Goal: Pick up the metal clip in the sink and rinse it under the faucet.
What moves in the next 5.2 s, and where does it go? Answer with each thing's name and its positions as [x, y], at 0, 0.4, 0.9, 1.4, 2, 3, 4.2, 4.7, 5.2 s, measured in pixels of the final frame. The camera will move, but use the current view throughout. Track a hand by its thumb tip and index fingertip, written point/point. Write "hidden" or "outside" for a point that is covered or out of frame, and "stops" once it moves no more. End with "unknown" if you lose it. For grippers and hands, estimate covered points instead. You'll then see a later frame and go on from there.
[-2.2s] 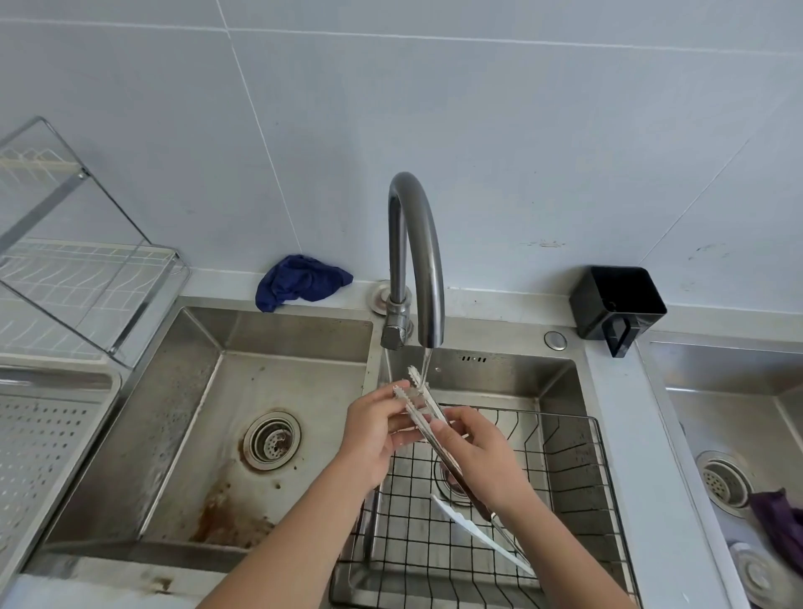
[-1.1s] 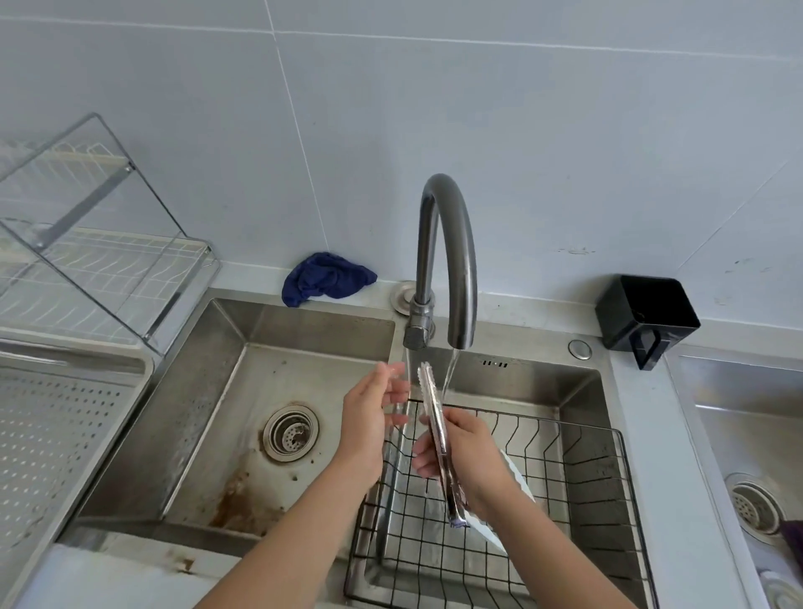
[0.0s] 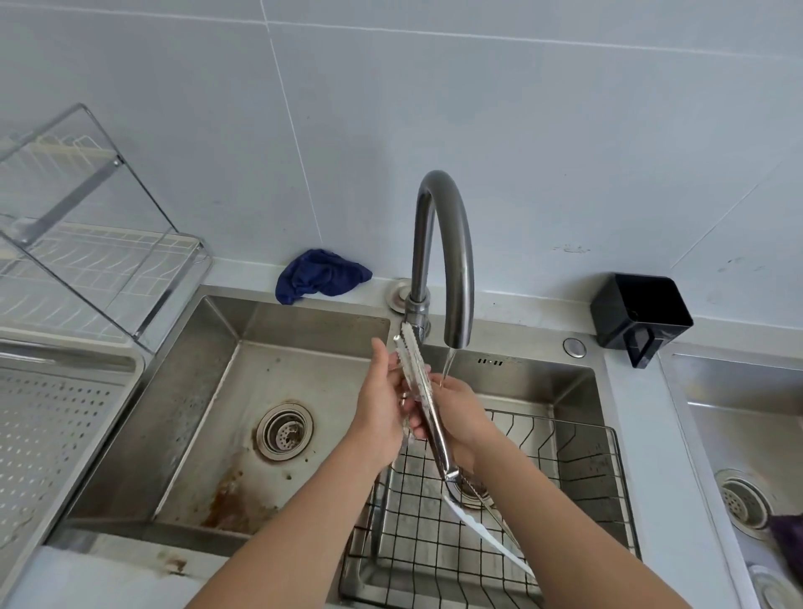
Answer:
thin metal tongs: [425, 399] [402, 382] [387, 375] [393, 381] [452, 427] [441, 529] stops
left hand: [386, 341]/[433, 363] [404, 332]/[404, 332] [399, 354]/[390, 357] [400, 359]/[395, 351] [407, 440]/[393, 402] [397, 483]/[392, 430] [393, 487]/[384, 427] [401, 496]/[402, 455] [436, 514]/[415, 500]
right hand: [417, 378]/[402, 393] [417, 378]/[406, 397] [420, 414]/[415, 387] [415, 409]/[413, 391] [453, 462]/[475, 439] [470, 439]/[469, 436] [408, 315]/[418, 331] [479, 434]/[486, 453] [519, 554]/[527, 542]

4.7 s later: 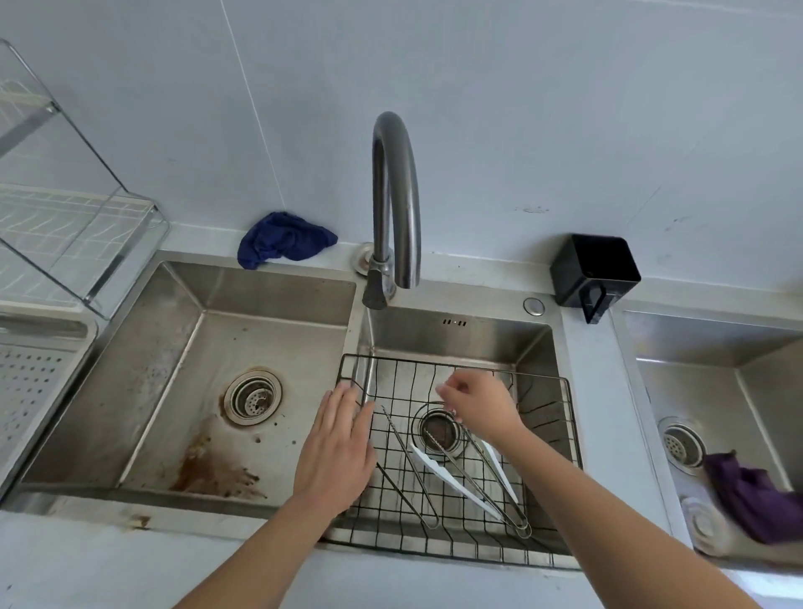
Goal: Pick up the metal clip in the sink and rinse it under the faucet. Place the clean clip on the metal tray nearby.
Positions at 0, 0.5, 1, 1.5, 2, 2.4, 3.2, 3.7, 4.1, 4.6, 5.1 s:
thin metal tongs: [406, 473] [406, 473] [403, 465] [407, 454] [359, 433] [237, 429] outside outside outside outside outside
thin metal tongs: [478, 475] [478, 475] [471, 468] [479, 454] [455, 431] [320, 440] outside outside outside outside outside
left hand: [365, 447]/[366, 410] [400, 463]/[381, 452] [383, 454]/[374, 449] [392, 448]/[379, 435] [341, 437]/[315, 401] [190, 441]/[163, 402] outside outside outside outside outside
right hand: [440, 386]/[446, 403] [478, 495]/[486, 484] [493, 494]/[488, 496] [495, 471]/[495, 479] [466, 450]/[470, 460] [361, 459]/[364, 463] [64, 451]/[53, 423] outside outside outside outside

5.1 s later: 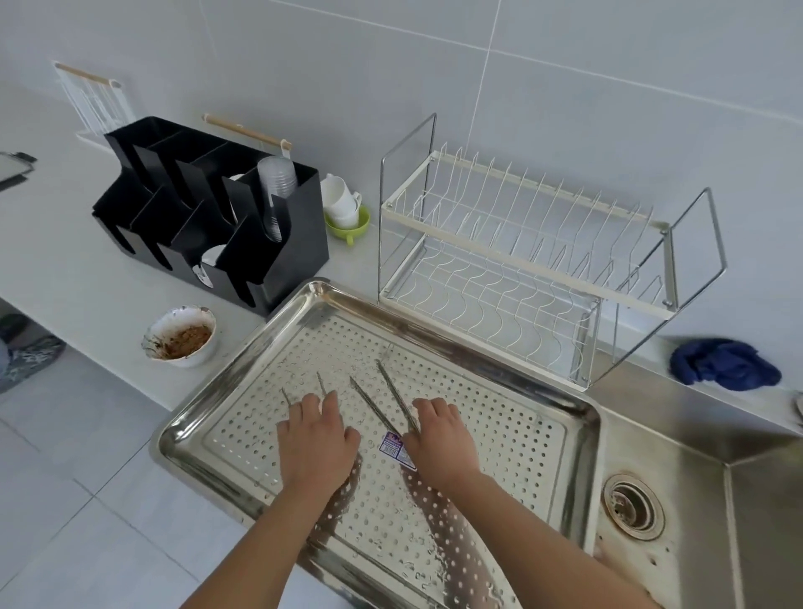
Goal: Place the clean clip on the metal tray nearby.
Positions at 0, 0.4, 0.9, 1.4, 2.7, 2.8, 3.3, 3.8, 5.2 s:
thin metal tongs: [311, 397] [328, 415] stops
white-tipped tongs: outside outside outside outside outside outside outside outside [461, 426]
left hand: [349, 423]/[330, 392] [423, 435]/[403, 389] [586, 490]/[573, 424] outside outside outside outside outside [358, 423]/[312, 395]
right hand: [409, 429]/[413, 403] [462, 443]/[466, 413] [610, 505]/[623, 473] outside outside outside outside outside [446, 441]/[487, 397]

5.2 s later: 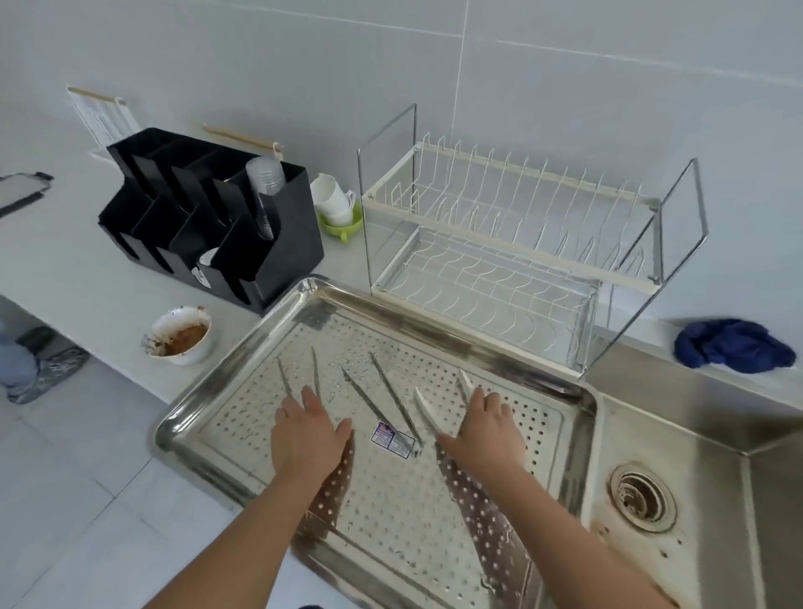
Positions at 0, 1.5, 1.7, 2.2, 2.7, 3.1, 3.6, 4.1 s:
thin metal tongs: [302, 389] [317, 411] stops
thin metal tongs: [386, 402] [366, 437] [363, 437] [357, 434] stops
white-tipped tongs: [452, 414] [461, 431] [461, 431] [461, 431] [461, 431] [446, 427] [429, 458] [420, 459]
left hand: [349, 414]/[303, 387] [326, 419]/[315, 374] [327, 418]/[315, 370] [326, 417]/[317, 370] [302, 388]/[307, 363] [283, 385]/[299, 366] [285, 386]/[296, 374] [286, 396]/[296, 375]
right hand: [438, 430]/[480, 385] [349, 436]/[390, 425] [347, 434]/[394, 418] [342, 430]/[387, 421] [400, 415]/[437, 411] [436, 455]/[478, 440] [398, 475]/[467, 472] [386, 474]/[460, 474]

